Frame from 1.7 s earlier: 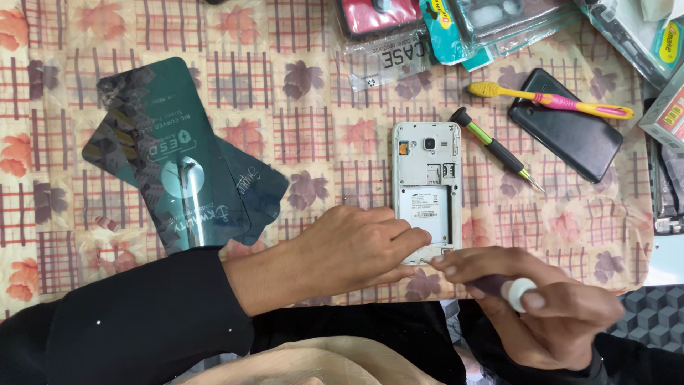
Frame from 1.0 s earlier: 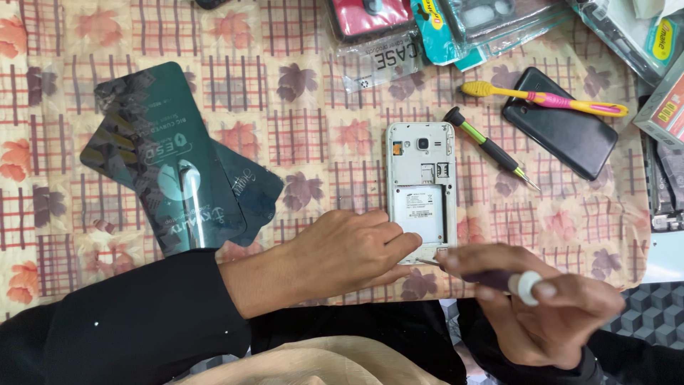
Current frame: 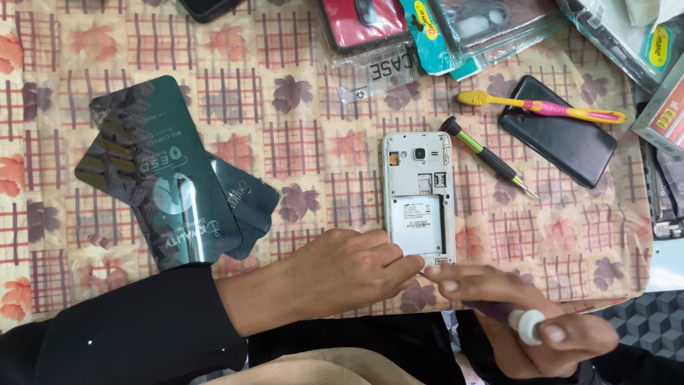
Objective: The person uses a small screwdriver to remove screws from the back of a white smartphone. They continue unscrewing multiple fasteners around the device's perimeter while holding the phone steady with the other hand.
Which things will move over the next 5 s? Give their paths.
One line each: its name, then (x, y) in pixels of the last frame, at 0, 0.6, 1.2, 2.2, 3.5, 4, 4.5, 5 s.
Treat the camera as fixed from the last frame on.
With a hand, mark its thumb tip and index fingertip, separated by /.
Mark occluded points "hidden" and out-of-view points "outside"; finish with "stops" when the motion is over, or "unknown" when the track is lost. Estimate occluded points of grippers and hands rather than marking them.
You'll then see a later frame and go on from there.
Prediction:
purple and white screwdriver: (494, 309) (486, 303) (476, 315) (486, 301) (454, 296) (446, 293) (458, 293) (463, 285)
left hand: (403, 283)/(416, 260) (397, 274)/(415, 255) (397, 272)/(406, 265) (340, 200)/(331, 195) (354, 220)/(360, 202) (377, 238)/(385, 230) (383, 266)/(394, 251) (389, 255)/(401, 244)
right hand: (461, 317)/(493, 310) (450, 321)/(509, 303) (473, 314)/(540, 319) (529, 313)/(464, 291) (418, 303)/(478, 296) (425, 324)/(487, 306) (430, 293)/(499, 289) (437, 289)/(498, 290)

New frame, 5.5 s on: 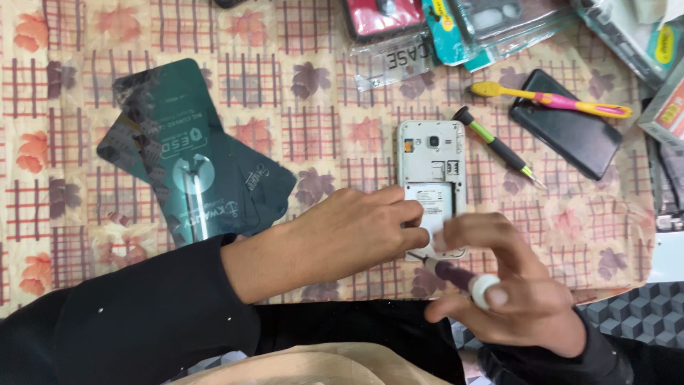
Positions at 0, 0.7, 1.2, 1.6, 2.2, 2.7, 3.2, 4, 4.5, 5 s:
purple and white screwdriver: (455, 275) (452, 275) (454, 287) (448, 291) (456, 272) (457, 282) (461, 284) (478, 269) (564, 261) (571, 260)
left hand: (395, 248)/(406, 242) (395, 249)/(399, 243) (394, 252)/(405, 245) (402, 263)/(406, 246) (395, 263)/(407, 244) (399, 260)/(405, 245) (398, 258)/(403, 250) (394, 250)/(397, 249) (402, 262)/(385, 261) (405, 260)/(414, 243)
right hand: (440, 296)/(493, 286) (436, 287)/(485, 278) (442, 292)/(471, 279) (446, 298)/(473, 305) (434, 281)/(489, 268) (448, 299)/(487, 295) (441, 290)/(496, 291) (457, 276)/(469, 264) (519, 251)/(632, 236) (535, 250)/(662, 256)

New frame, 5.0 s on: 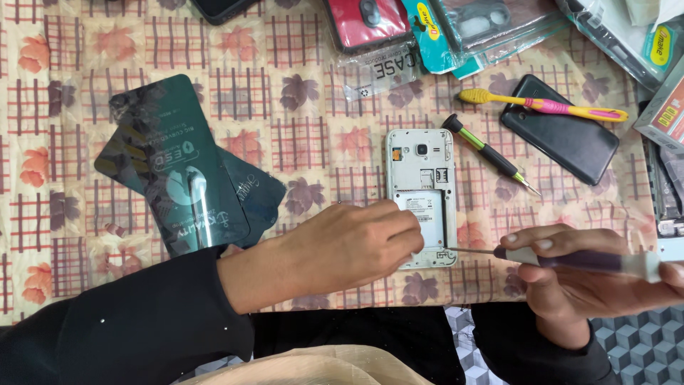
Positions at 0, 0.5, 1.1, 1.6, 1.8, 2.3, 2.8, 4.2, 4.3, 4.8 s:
purple and white screwdriver: (569, 260) (571, 291) (575, 276) (558, 297) (537, 295) (536, 302) (489, 282) (493, 269) (491, 281) (504, 270)
left hand: (402, 262)/(410, 245) (393, 221)/(381, 214) (327, 179)/(340, 179) (402, 279)/(410, 263) (403, 274)/(413, 264) (400, 272)/(411, 263) (402, 277)/(416, 261) (404, 267)/(440, 240) (405, 269)/(439, 244) (405, 268)/(438, 246)
right hand: (533, 250)/(658, 254) (573, 303)/(642, 274) (540, 261)/(671, 296) (509, 303)/(550, 283) (518, 306)/(601, 303) (592, 324)/(518, 299) (461, 296)/(515, 285) (465, 296)/(529, 270) (455, 291)/(526, 276) (483, 291)/(547, 263)

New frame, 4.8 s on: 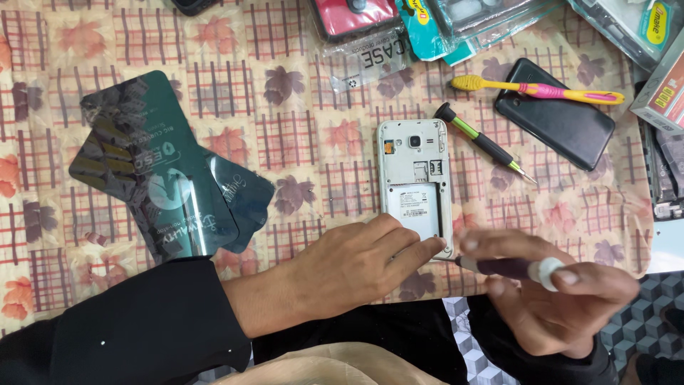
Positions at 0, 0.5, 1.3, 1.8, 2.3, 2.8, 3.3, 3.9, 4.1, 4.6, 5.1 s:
purple and white screwdriver: (504, 267) (495, 286) (492, 295) (503, 283) (559, 261) (579, 264) (585, 268) (574, 276) (564, 298) (476, 352) (484, 347)
left hand: (402, 266)/(435, 243) (396, 270)/(414, 247) (403, 271)/(431, 246) (404, 270)/(430, 246) (402, 270)/(432, 247) (417, 277)/(407, 265) (421, 280)/(398, 269) (409, 269)/(401, 265) (400, 274)/(394, 270) (418, 269)/(408, 262) (416, 264)/(409, 257)
right hand: (482, 287)/(551, 262) (450, 297)/(504, 275) (485, 294)/(488, 276) (481, 290)/(530, 289) (527, 258)/(640, 245) (550, 247)/(679, 279) (552, 249)/(679, 285) (540, 260)/(678, 301) (532, 297)/(666, 311) (448, 347)/(481, 347) (458, 341)/(501, 343)

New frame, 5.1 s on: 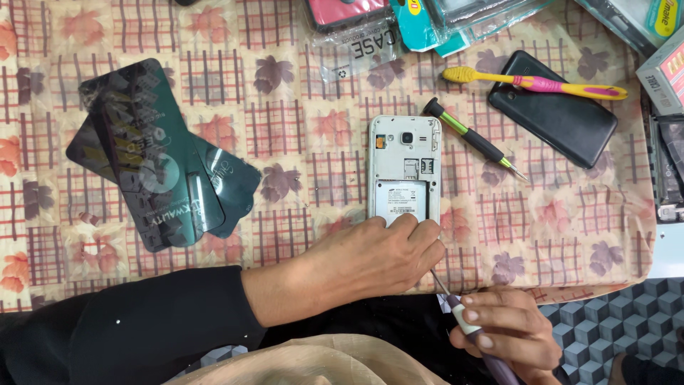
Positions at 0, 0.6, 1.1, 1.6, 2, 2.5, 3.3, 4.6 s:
purple and white screwdriver: (479, 340) (478, 338) (418, 342) (535, 265) (447, 328) (500, 322) (475, 335) (484, 157)
white smartphone with back cover off: (404, 187) (404, 187) (401, 186) (385, 179) (392, 185) (407, 201) (413, 219) (413, 219)
left hand: (413, 253)/(405, 245) (395, 258)/(403, 248) (395, 264)/(399, 247) (405, 255)/(411, 226) (408, 259)/(413, 232) (419, 244)/(413, 230) (296, 179)/(297, 153) (398, 307)/(407, 243)
right hand: (453, 332)/(495, 337) (457, 334)/(553, 374) (417, 339)/(415, 339) (507, 263)/(551, 265) (435, 334)/(442, 346) (500, 346)/(517, 328) (454, 332)/(477, 337) (493, 179)/(500, 132)

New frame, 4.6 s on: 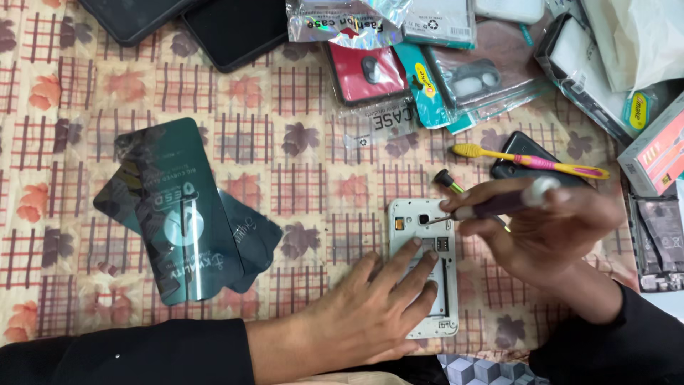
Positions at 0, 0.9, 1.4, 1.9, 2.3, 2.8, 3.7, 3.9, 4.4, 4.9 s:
purple and white screwdriver: (494, 206) (500, 234) (491, 227) (496, 220) (494, 216) (503, 225) (500, 229) (499, 226) (503, 220) (503, 226)
left hand: (414, 349)/(423, 283) (417, 339)/(424, 277) (417, 335)/(423, 275) (417, 340)/(425, 278) (416, 340)/(423, 278) (416, 339)/(425, 277) (418, 338)/(426, 279) (415, 332)/(424, 299) (416, 339)/(424, 307) (415, 337)/(423, 307)
right hand: (503, 226)/(507, 185) (490, 246)/(482, 213) (463, 243)/(527, 218) (481, 232)/(547, 212) (470, 231)/(539, 204) (492, 239)/(555, 220) (482, 238)/(540, 223) (483, 241)/(551, 218) (483, 232)/(549, 205) (484, 243)/(543, 218)

